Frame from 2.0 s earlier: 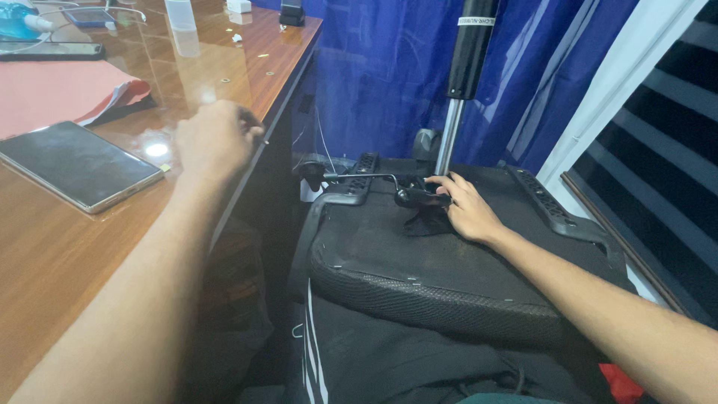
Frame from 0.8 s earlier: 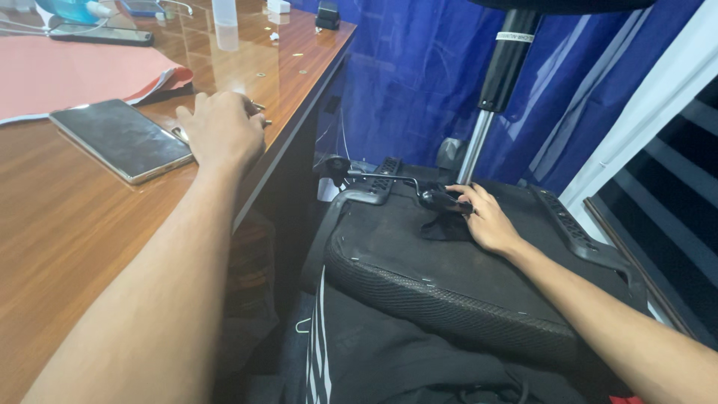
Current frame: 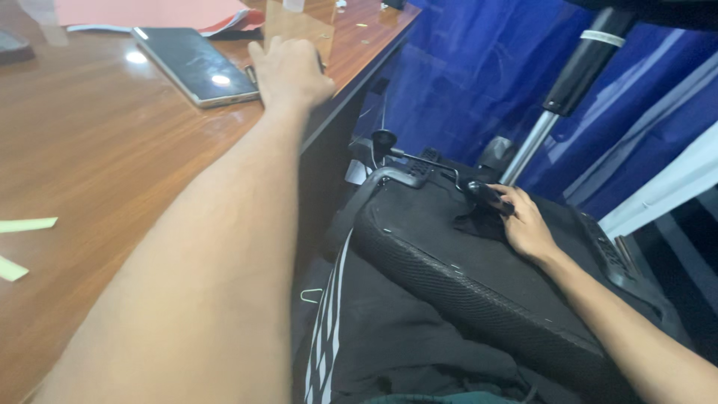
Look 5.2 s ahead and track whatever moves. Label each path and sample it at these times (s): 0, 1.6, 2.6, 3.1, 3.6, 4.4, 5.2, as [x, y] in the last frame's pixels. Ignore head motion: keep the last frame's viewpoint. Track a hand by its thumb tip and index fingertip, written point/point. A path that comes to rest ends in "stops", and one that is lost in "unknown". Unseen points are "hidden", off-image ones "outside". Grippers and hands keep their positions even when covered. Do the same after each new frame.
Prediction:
black-handled screwdriver: [494, 199] [495, 195] [607, 189] [588, 197] [561, 205] [596, 230] [646, 230]
chair tilt mechanism with gas cylinder and lever: [497, 192] [497, 192] [497, 192] [497, 192] [497, 192] [528, 217] [521, 215]
left hand: [319, 78]/[311, 71] [403, 62]/[407, 41] [533, 229]/[523, 214] [519, 232]/[479, 191] [510, 230]/[482, 208] [520, 205]/[504, 208] [547, 203]/[528, 187]
right hand: [508, 215]/[491, 189] [499, 204]/[490, 183] [592, 185]/[563, 201] [585, 204]/[572, 224] [533, 229]/[550, 230] [572, 259]/[590, 267] [632, 247]/[621, 252]

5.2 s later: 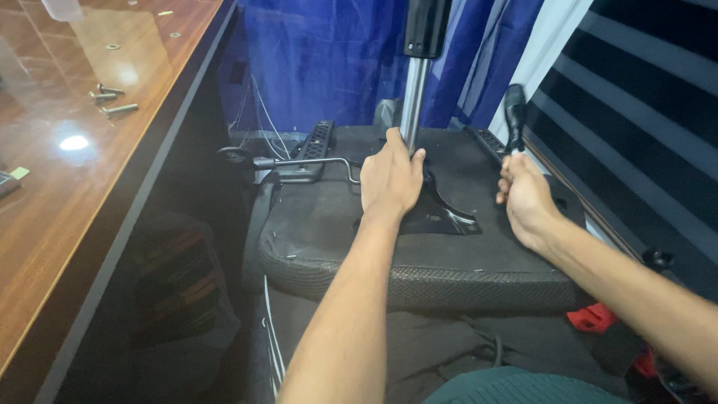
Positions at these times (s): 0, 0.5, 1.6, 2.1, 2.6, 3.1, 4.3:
black-handled screwdriver: [515, 137] [500, 125] [502, 162] [505, 161] [496, 158] [473, 170] [476, 157]
chair tilt mechanism with gas cylinder and lever: [406, 168] [403, 172] [405, 176] [405, 176] [414, 170] [408, 169] [437, 174]
left hand: [421, 149]/[398, 139] [420, 162]/[397, 149] [418, 165]/[397, 155] [412, 171]/[395, 154] [422, 165]/[404, 153] [396, 168]/[361, 146] [444, 193]/[425, 192]
right hand: [510, 158]/[502, 167] [478, 149]/[479, 152] [475, 157]/[482, 160] [486, 151]/[495, 156] [481, 146]/[482, 158] [442, 178]/[458, 171] [449, 159]/[457, 164]

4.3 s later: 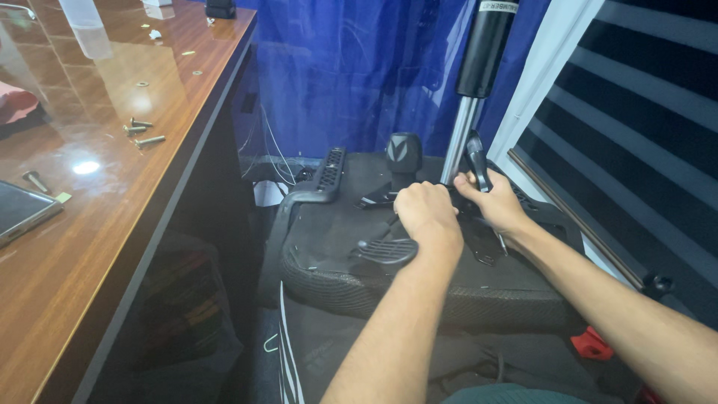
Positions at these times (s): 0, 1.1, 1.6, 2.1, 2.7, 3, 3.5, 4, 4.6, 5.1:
black-handled screwdriver: [482, 180] [482, 182] [479, 184] [479, 186] [479, 186] [484, 187] [496, 182] [487, 186] [489, 183] [531, 177]
chair tilt mechanism with gas cylinder and lever: [444, 195] [442, 193] [441, 191] [439, 189] [437, 190] [437, 191] [436, 187] [433, 184] stops
left hand: [453, 214]/[434, 213] [425, 184]/[397, 148] [399, 205]/[379, 184] [403, 193]/[374, 165] [408, 177]/[387, 170] [406, 179]/[377, 172] [408, 183]/[372, 176] [410, 184]/[372, 175] [425, 210]/[378, 182] [426, 207]/[378, 183]
right hand: [456, 181]/[464, 186] [447, 194]/[457, 179] [443, 205]/[453, 176] [441, 209]/[452, 182] [445, 210]/[450, 183] [448, 212]/[456, 183] [458, 204]/[479, 193] [460, 193]/[479, 199] [471, 180]/[468, 189] [535, 163]/[523, 168]

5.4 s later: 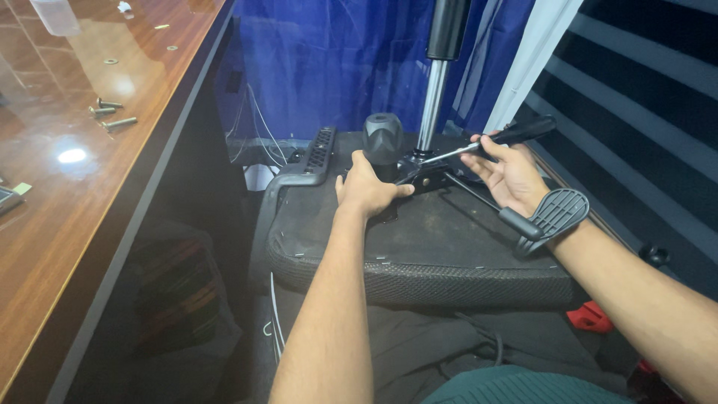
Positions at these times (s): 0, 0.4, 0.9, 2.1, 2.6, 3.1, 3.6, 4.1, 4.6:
black-handled screwdriver: [491, 140] [489, 143] [478, 150] [473, 154] [476, 152] [505, 145] [477, 151] [482, 144] [476, 148]
left hand: [412, 189]/[366, 159] [416, 190]/[368, 164] [414, 172]/[367, 149] [392, 167]/[358, 149] [394, 166]/[357, 150] [392, 171]/[352, 150] [392, 165]/[357, 159] [392, 165]/[357, 156] [391, 166]/[350, 146]
right hand: [487, 138]/[487, 141] [492, 131]/[490, 139] [485, 139]/[488, 140] [498, 128]/[485, 146] [494, 127]/[484, 143] [512, 135]/[534, 133] [494, 133]/[496, 135] [486, 140]/[528, 115] [508, 125]/[514, 112]

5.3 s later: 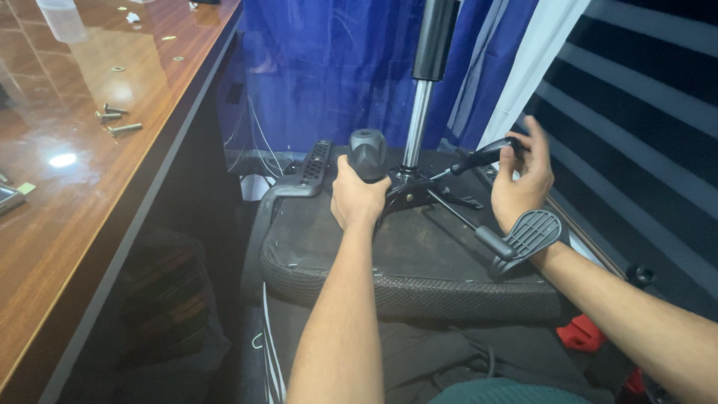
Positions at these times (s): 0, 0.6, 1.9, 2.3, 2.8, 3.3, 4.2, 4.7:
left hand: [390, 179]/[353, 162] [390, 180]/[347, 160] [390, 182]/[357, 168] [393, 184]/[365, 173] [393, 185]/[369, 176] stops
right hand: [506, 148]/[521, 126] [499, 145]/[519, 126] [493, 151]/[501, 131] [498, 146]/[503, 128] [494, 147]/[514, 127] [501, 149]/[522, 126] [498, 145]/[509, 128] [505, 148]/[513, 123]

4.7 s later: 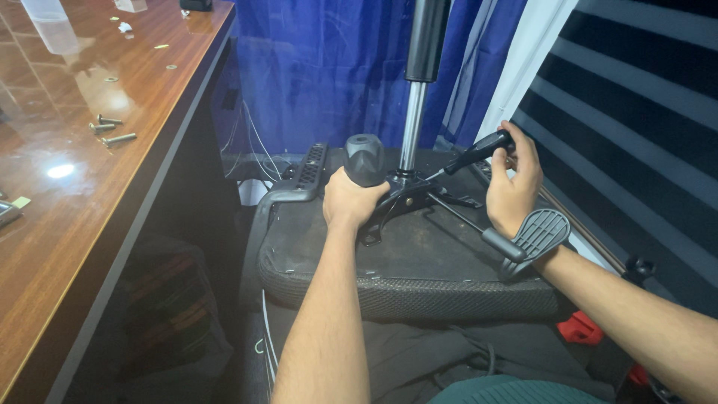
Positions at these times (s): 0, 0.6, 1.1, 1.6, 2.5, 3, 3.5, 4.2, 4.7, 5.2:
right hand: [497, 147]/[504, 123] [495, 149]/[512, 118] [489, 145]/[502, 128] [485, 145]/[493, 133] [489, 146]/[510, 125] [491, 143]/[495, 136] [481, 146]/[507, 141] [492, 147]/[500, 130] [477, 150]/[505, 128] [482, 148]/[494, 129]

